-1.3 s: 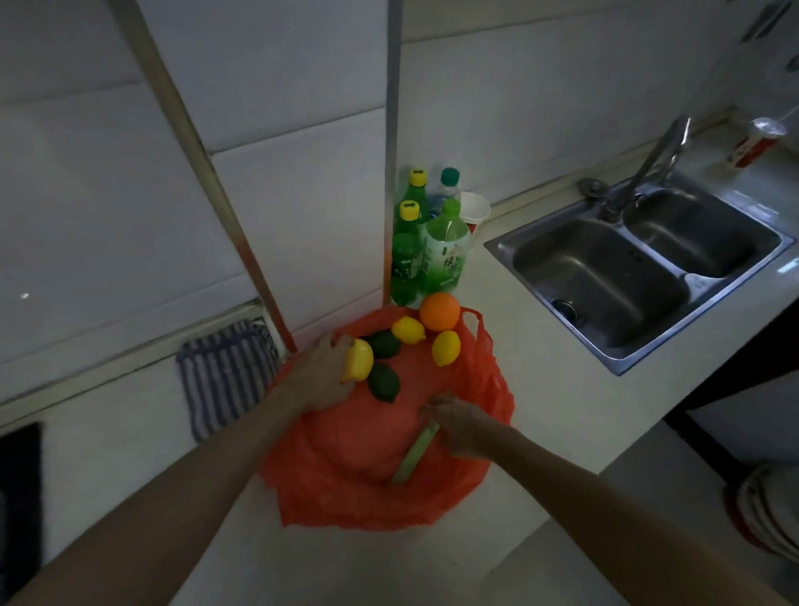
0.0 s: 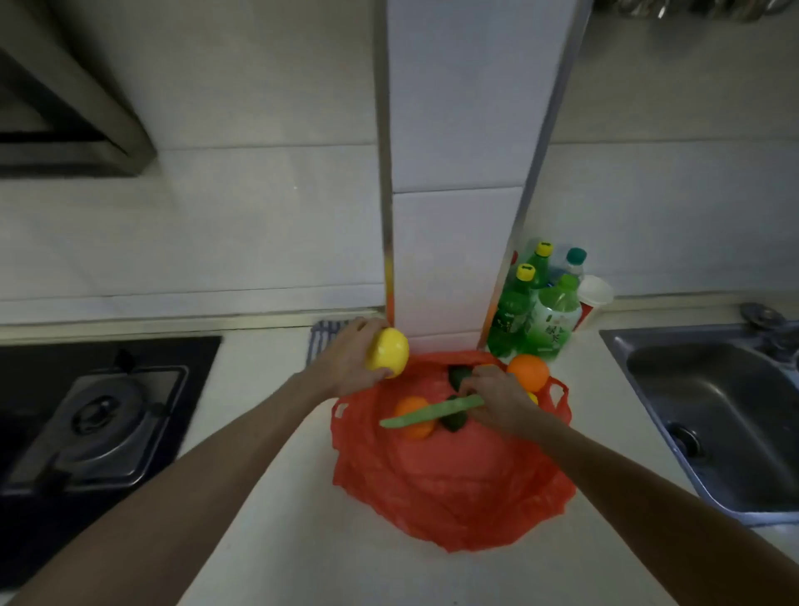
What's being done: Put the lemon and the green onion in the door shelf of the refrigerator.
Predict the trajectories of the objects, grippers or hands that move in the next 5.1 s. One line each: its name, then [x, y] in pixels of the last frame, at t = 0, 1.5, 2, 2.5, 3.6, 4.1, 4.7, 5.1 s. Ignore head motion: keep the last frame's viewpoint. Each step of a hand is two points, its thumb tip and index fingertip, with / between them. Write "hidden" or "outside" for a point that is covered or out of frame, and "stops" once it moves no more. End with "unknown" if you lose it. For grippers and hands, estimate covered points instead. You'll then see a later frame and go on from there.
right hand: [467, 404]/[461, 395] outside outside unknown

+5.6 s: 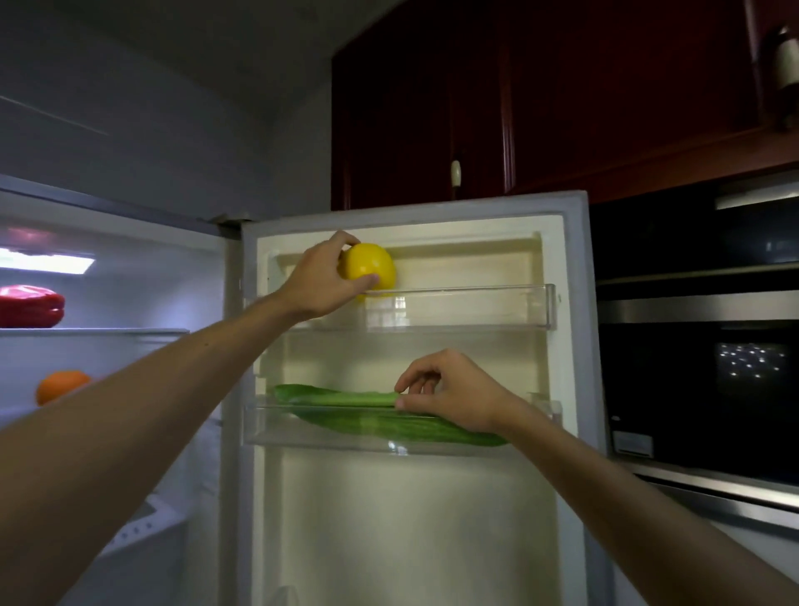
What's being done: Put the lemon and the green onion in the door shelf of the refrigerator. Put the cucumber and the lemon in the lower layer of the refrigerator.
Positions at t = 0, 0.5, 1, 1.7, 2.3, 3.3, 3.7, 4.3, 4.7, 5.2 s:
large yellow lemon: [368, 270] [372, 297] stops
long thin light-green vegetable: [367, 400] [375, 401] [383, 399] [350, 393] stops
left hand: [379, 279]/[361, 245] [383, 279]/[370, 282] [385, 274]/[365, 259] [681, 338]/[658, 280] outside unknown
right hand: [393, 403]/[397, 391] [397, 403]/[399, 389] [437, 404]/[440, 382] outside/[795, 397] unknown

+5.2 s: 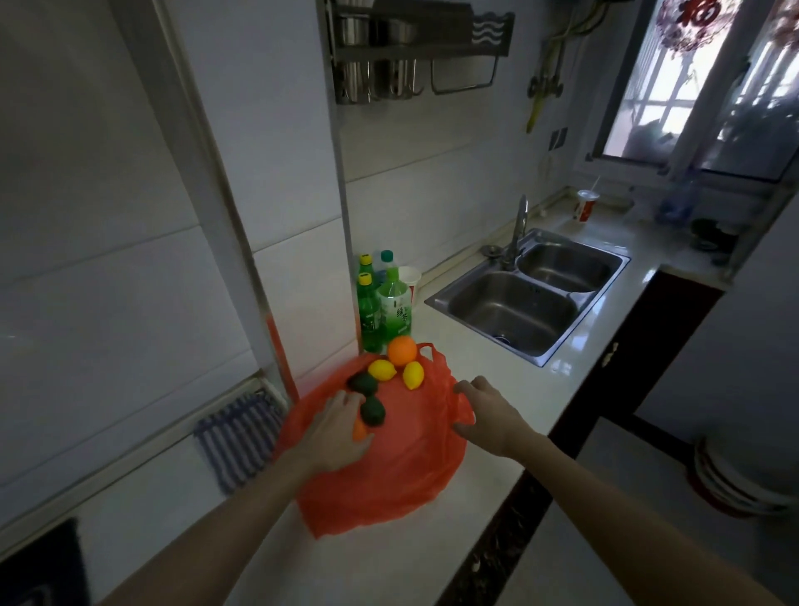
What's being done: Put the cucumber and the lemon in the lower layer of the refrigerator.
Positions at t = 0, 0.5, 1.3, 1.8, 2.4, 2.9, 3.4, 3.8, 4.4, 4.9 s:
dark green lime: [372, 411] [372, 411] [375, 405] [372, 403] [305, 397] outside hidden hidden hidden hidden
small yellow lemon: [413, 375] [413, 375] [411, 375] [409, 379] [347, 375] [155, 476] hidden hidden hidden hidden
left hand: [372, 435]/[363, 403] [381, 412]/[368, 387] [384, 412]/[375, 396] [382, 409]/[373, 389] [320, 401]/[301, 380] outside/[15, 598] unknown
right hand: [450, 421]/[451, 386] [430, 399]/[429, 370] [412, 384]/[403, 357] [409, 386]/[399, 364] [351, 385]/[332, 364] [165, 496]/[120, 472] unknown

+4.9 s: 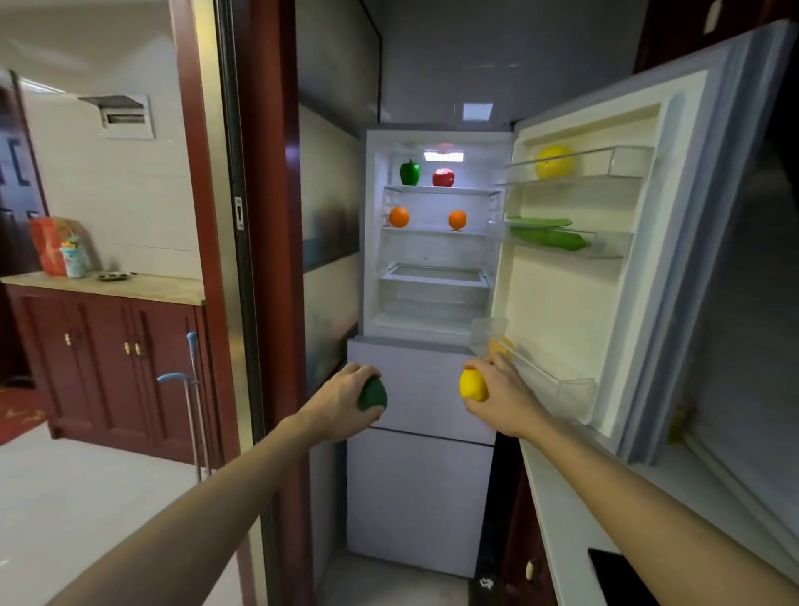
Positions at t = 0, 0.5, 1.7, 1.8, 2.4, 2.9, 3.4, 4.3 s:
dark green lime: [371, 394] [360, 337] [392, 284] [396, 281] [413, 271] [419, 259] [418, 264] [422, 265]
small yellow lemon: [473, 385] [448, 332] [442, 278] [446, 277] [443, 272] [441, 261] [438, 265] [436, 266]
left hand: [383, 406]/[381, 369] [370, 346]/[371, 320] [397, 290]/[398, 274] [402, 288]/[402, 272] [418, 277]/[417, 264] [423, 264]/[422, 252] [421, 268]/[419, 262] [418, 265]/[414, 260]
right hand: [467, 398]/[465, 366] [442, 344]/[442, 319] [437, 285]/[438, 269] [442, 283]/[442, 268] [438, 276]/[439, 263] [438, 267]/[440, 253] [434, 269]/[437, 259] [440, 270]/[444, 259]

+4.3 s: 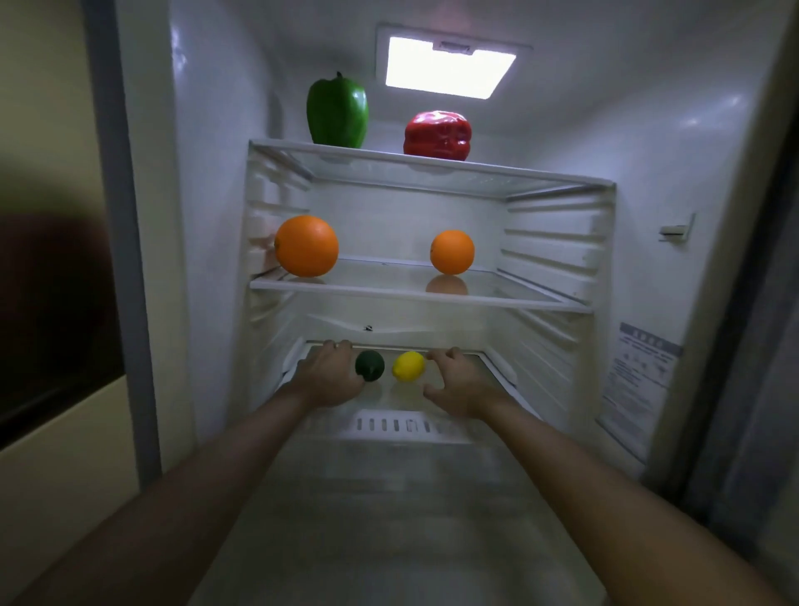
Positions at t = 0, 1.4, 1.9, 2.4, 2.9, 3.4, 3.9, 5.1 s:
left hand: [363, 376]/[350, 354] outside unknown
right hand: [422, 387]/[427, 351] outside unknown

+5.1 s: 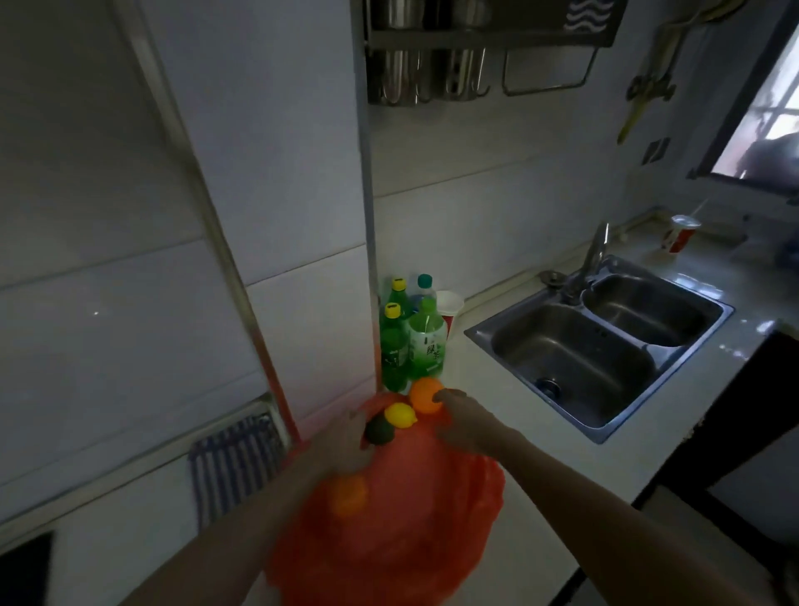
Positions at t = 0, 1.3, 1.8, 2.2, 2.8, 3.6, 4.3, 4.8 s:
dark green lime: [378, 430] [381, 460] [329, 465] [129, 599] hidden hidden hidden hidden
small yellow lemon: [401, 415] [392, 426] [364, 436] [240, 509] hidden hidden hidden hidden
left hand: [371, 446]/[375, 406] [390, 468]/[379, 435] [340, 476]/[327, 442] outside/[115, 573] unknown
right hand: [435, 427]/[435, 398] [403, 435]/[386, 409] [369, 444]/[361, 414] [241, 531]/[233, 485] unknown

